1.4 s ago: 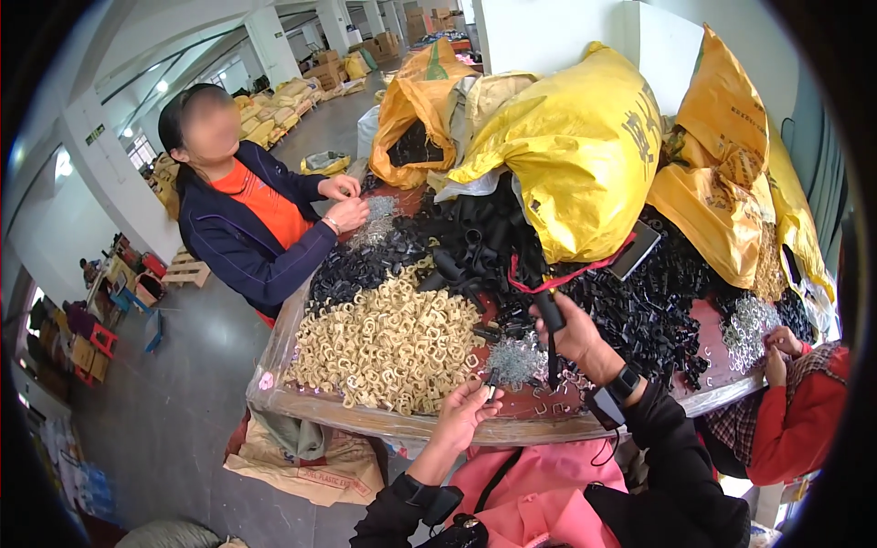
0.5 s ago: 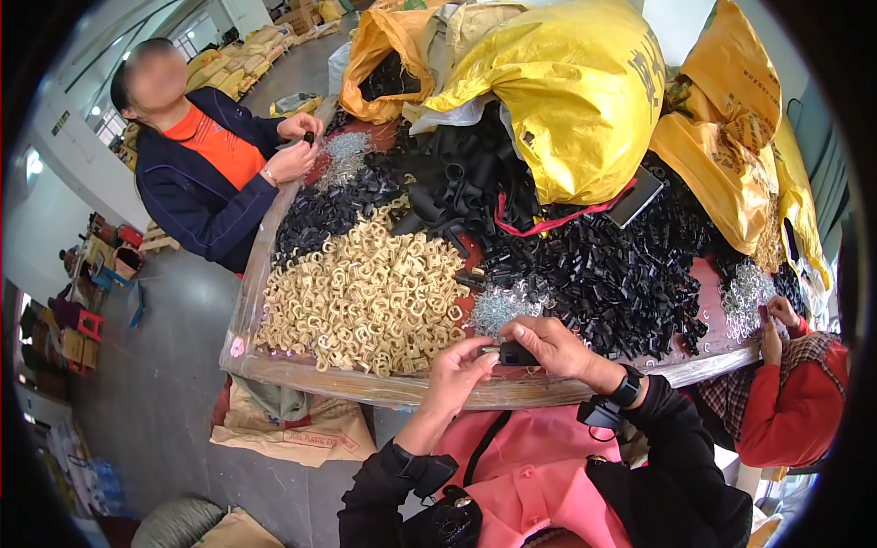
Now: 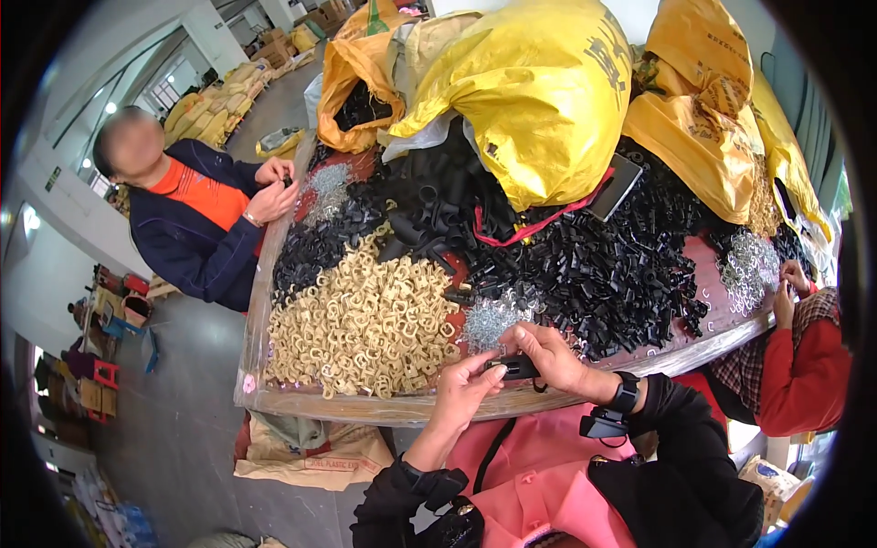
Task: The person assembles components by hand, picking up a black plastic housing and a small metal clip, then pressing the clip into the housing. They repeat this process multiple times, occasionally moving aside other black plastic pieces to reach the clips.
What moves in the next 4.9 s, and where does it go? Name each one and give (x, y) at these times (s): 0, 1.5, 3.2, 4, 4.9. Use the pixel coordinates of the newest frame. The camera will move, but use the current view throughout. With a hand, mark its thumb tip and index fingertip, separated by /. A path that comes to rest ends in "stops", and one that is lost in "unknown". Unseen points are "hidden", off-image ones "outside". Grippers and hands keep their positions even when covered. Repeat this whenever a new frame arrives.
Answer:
black plastic tube: (521, 367) (559, 398) hidden hidden hidden
black plastic housing: (459, 296) (459, 296) (462, 315) (505, 341) (528, 354)
left hand: (502, 371)/(498, 352) (542, 356)/(554, 346) (454, 309)/(452, 302) (487, 335)/(492, 337) (514, 362)/(520, 357)
right hand: (517, 333)/(503, 340) (567, 416)/(548, 399) (534, 343)/(538, 339) (526, 356)/(526, 356) (535, 373)/(540, 365)

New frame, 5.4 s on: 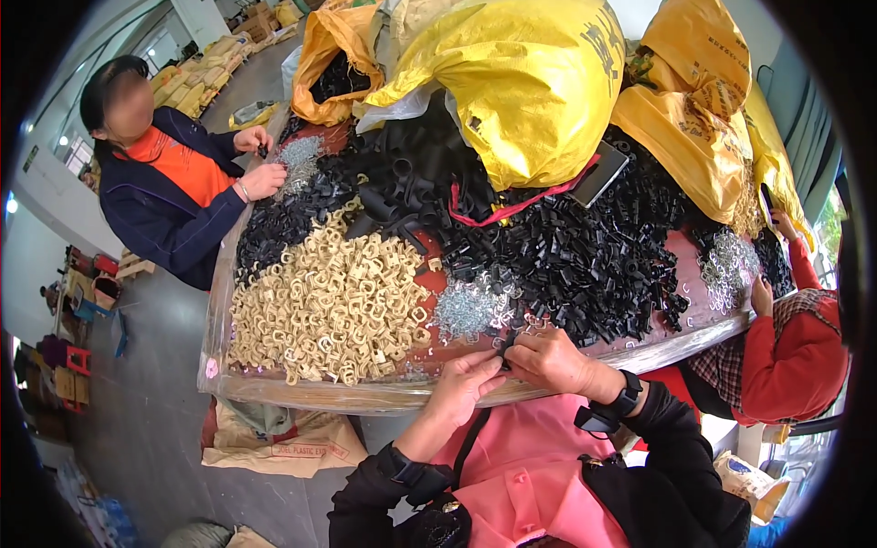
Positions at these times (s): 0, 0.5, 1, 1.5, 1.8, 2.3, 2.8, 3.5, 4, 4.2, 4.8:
black plastic housing: (506, 349) (507, 347) (501, 348) (487, 345) (488, 346) (500, 357) (506, 370) (478, 352) (499, 337) (506, 333) (502, 343)
small metal clip: hidden hidden hidden hidden hidden hidden hidden hidden (536, 314) (525, 331) (516, 350)
left hand: (494, 359)/(502, 352) (491, 361)/(501, 350) (488, 362)/(499, 350) (480, 359)/(497, 345) (480, 361)/(494, 346) (488, 369)/(503, 353) (497, 375)/(512, 365) (469, 361)/(478, 354) (487, 346)/(496, 340) (494, 342)/(503, 334) (486, 349)/(503, 340)
right hand: (516, 363)/(519, 357) (520, 363)/(518, 356) (525, 381)/(522, 369) (505, 370)/(506, 358) (507, 363)/(506, 353) (521, 370)/(520, 361) (516, 383)/(516, 374) (551, 319)/(554, 312) (545, 318)/(542, 313) (536, 333)/(531, 327) (528, 352)/(524, 352)

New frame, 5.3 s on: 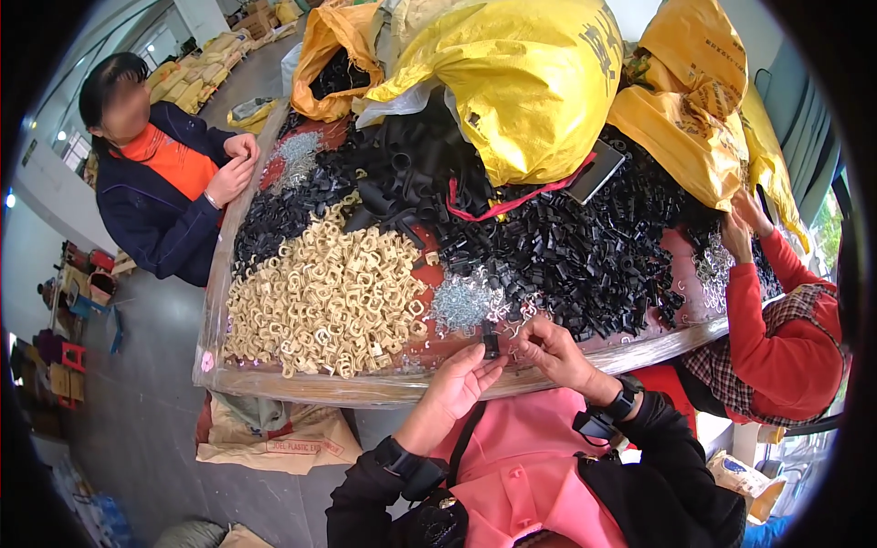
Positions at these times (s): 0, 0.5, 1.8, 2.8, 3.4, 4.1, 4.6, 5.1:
black plastic housing: (489, 340) (485, 332) (506, 359) (477, 345) (479, 343) (481, 340) (489, 341) (497, 349)
small metal clip: hidden hidden hidden hidden (514, 337) (493, 344) (502, 338) (502, 350)
left hand: (478, 347)/(489, 342) (475, 340)/(496, 327) (494, 359)/(506, 348) (464, 353)/(474, 349) unknown
right hand: (522, 344)/(525, 343) (514, 353)/(516, 343) (520, 370)/(517, 361) (514, 341)/(516, 329) (518, 341)/(522, 330) (503, 348)/(507, 346) (515, 344)/(515, 350) (511, 357)/(512, 358)

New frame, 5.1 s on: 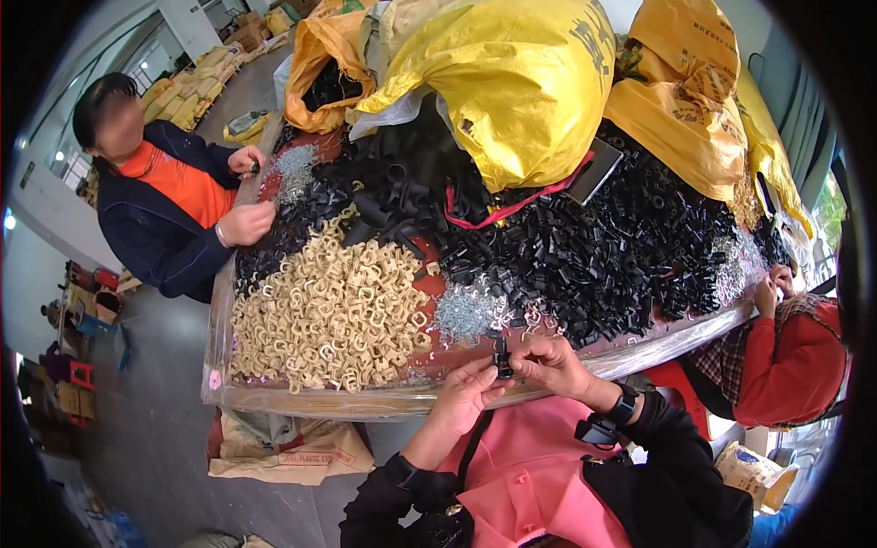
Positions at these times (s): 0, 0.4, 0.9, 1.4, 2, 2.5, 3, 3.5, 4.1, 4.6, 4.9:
black plastic housing: (502, 358) (503, 360) (501, 363) (408, 363) (448, 350) (468, 349) (476, 357) (480, 362) (483, 360) (486, 365) (486, 366)
beige plastic ring piece: hidden hidden hidden hidden (467, 347) (486, 356) (494, 363) (482, 370) (484, 357) stops
left hand: (489, 369)/(500, 358) (492, 371)/(505, 362) (493, 372)/(502, 363) (404, 375)/(413, 368) (440, 363)/(449, 355) (457, 361)/(469, 350) (464, 369)/(473, 357) (468, 374)/(479, 362) (469, 360)/(483, 361) stops
right hand: (515, 366)/(516, 367) (516, 374)/(518, 370) (509, 378)/(509, 371) (446, 354)/(435, 343) (479, 343)/(478, 349) (496, 352)/(496, 356) (504, 359)/(504, 361) (489, 365)/(491, 369) (491, 348)/(492, 356) (492, 354)/(497, 360) (489, 356)/(492, 356)

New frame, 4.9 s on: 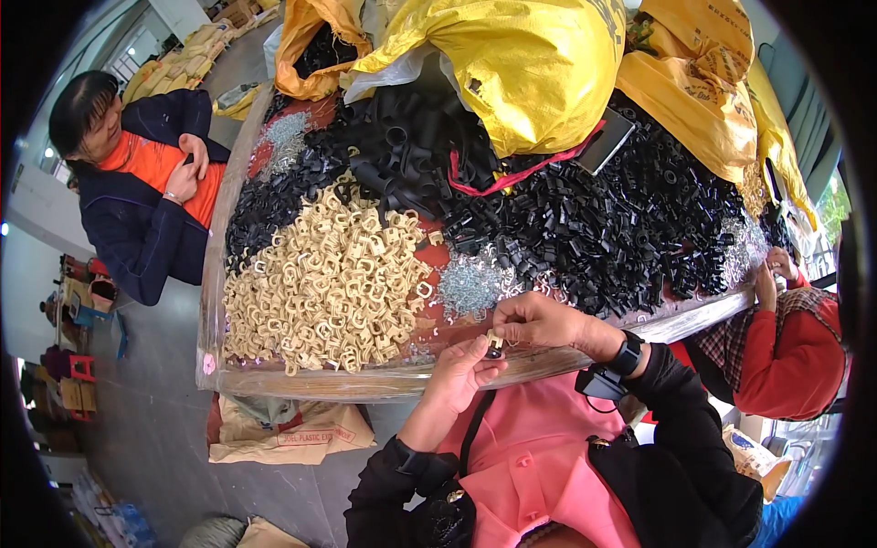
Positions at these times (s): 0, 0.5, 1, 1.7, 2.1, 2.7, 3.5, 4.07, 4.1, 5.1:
black plastic housing: (493, 344) (482, 327) (494, 290) (510, 311) (440, 287) (416, 257) (494, 293) (486, 329) (486, 329) hidden
beige plastic ring piece: (495, 340) (484, 331) (496, 299) (459, 296) (437, 293) (414, 264) (488, 300) (485, 333) (485, 334) hidden
black plastic tube: hidden hidden hidden hidden hidden hidden (569, 268) (519, 329) (519, 329) (564, 367)
left hand: (480, 339)/(492, 341) (476, 332)/(481, 324) (493, 303)/(494, 295) (494, 310)/(508, 310) (433, 294)/(447, 291) (417, 267)/(416, 256) (478, 301)/(483, 286) (489, 334)/(492, 316) (491, 334)/(493, 317) (551, 380)/(540, 317)
right hand: (497, 333)/(500, 333) (530, 273)/(530, 267) (517, 296)/(519, 291) (507, 323)/(506, 304) (440, 230)/(440, 215) (460, 198)/(458, 175) (574, 252)/(557, 244) (512, 350)/(507, 312) (511, 351)/(506, 313) (571, 408)/(538, 349)

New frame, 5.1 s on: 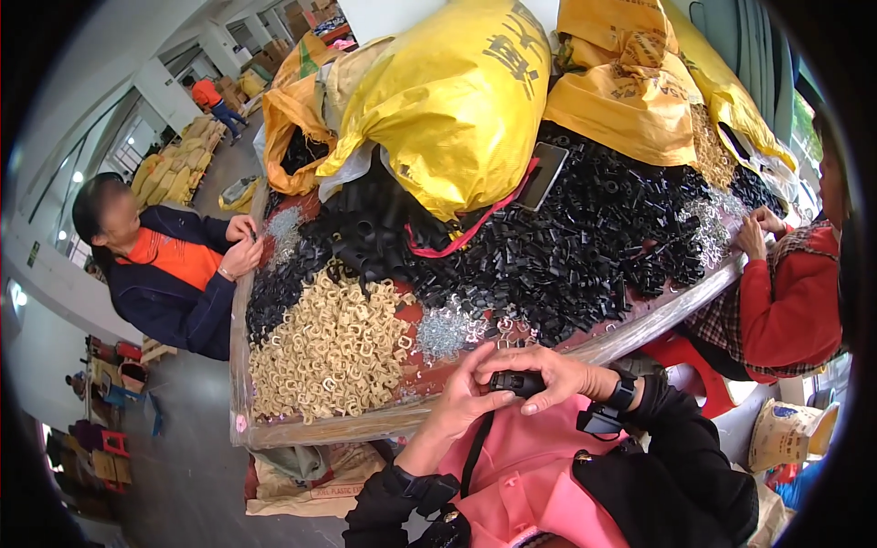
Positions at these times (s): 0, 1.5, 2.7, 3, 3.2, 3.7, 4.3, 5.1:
black plastic tube: (518, 384) (539, 376) (611, 381) hidden hidden hidden hidden hidden
black plastic housing: hidden hidden hidden (428, 298) (436, 338) (436, 364) (455, 354) (469, 371)
left hand: (511, 397)/(497, 346) (527, 390)/(506, 341) (439, 304)/(431, 286) (433, 307)/(431, 297) (434, 338)/(437, 325) (446, 370)/(449, 356) (457, 352)/(463, 343) (466, 377)/(480, 369)
right hand: (524, 416)/(484, 370) (544, 396)/(518, 360) (608, 399)/(591, 382) (530, 365)/(521, 353) (498, 358)/(495, 352) (485, 351)/(485, 348) (474, 354)/(475, 352) (481, 380)/(484, 375)

